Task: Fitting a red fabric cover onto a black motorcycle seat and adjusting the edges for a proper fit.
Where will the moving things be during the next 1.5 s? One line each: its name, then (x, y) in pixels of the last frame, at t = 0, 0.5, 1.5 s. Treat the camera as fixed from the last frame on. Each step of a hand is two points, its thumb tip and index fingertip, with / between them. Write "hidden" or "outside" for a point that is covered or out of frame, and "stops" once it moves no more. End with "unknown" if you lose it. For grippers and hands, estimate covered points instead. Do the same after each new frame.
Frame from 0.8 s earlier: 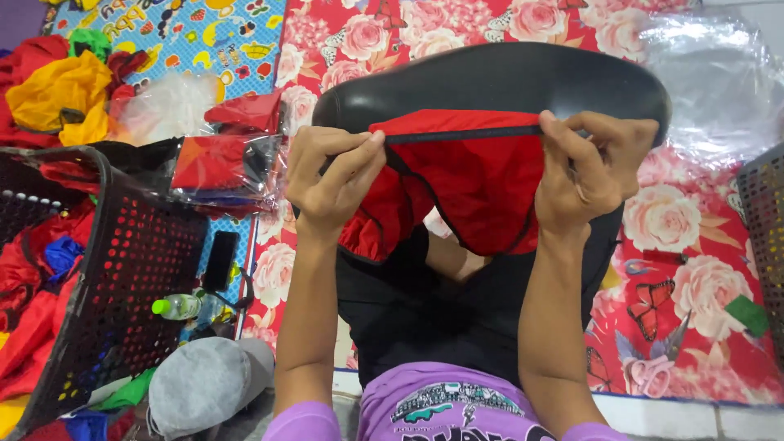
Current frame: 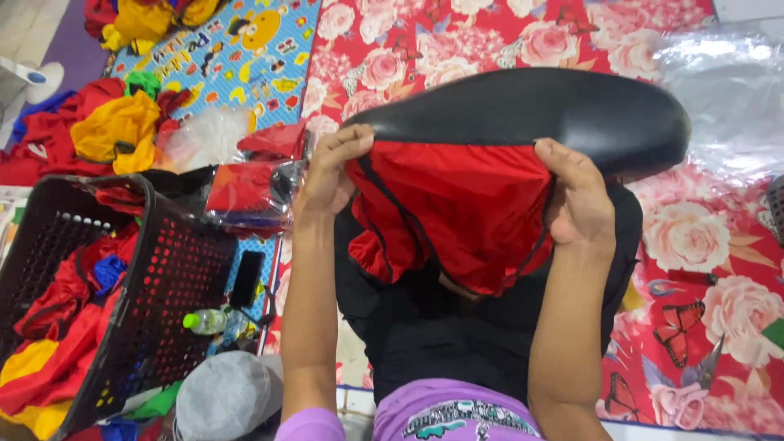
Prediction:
left hand: (373, 142)/(372, 148) (401, 179)/(404, 154) (368, 157)/(364, 163)
right hand: (537, 152)/(530, 155) (511, 148)/(516, 152) (553, 139)/(547, 149)

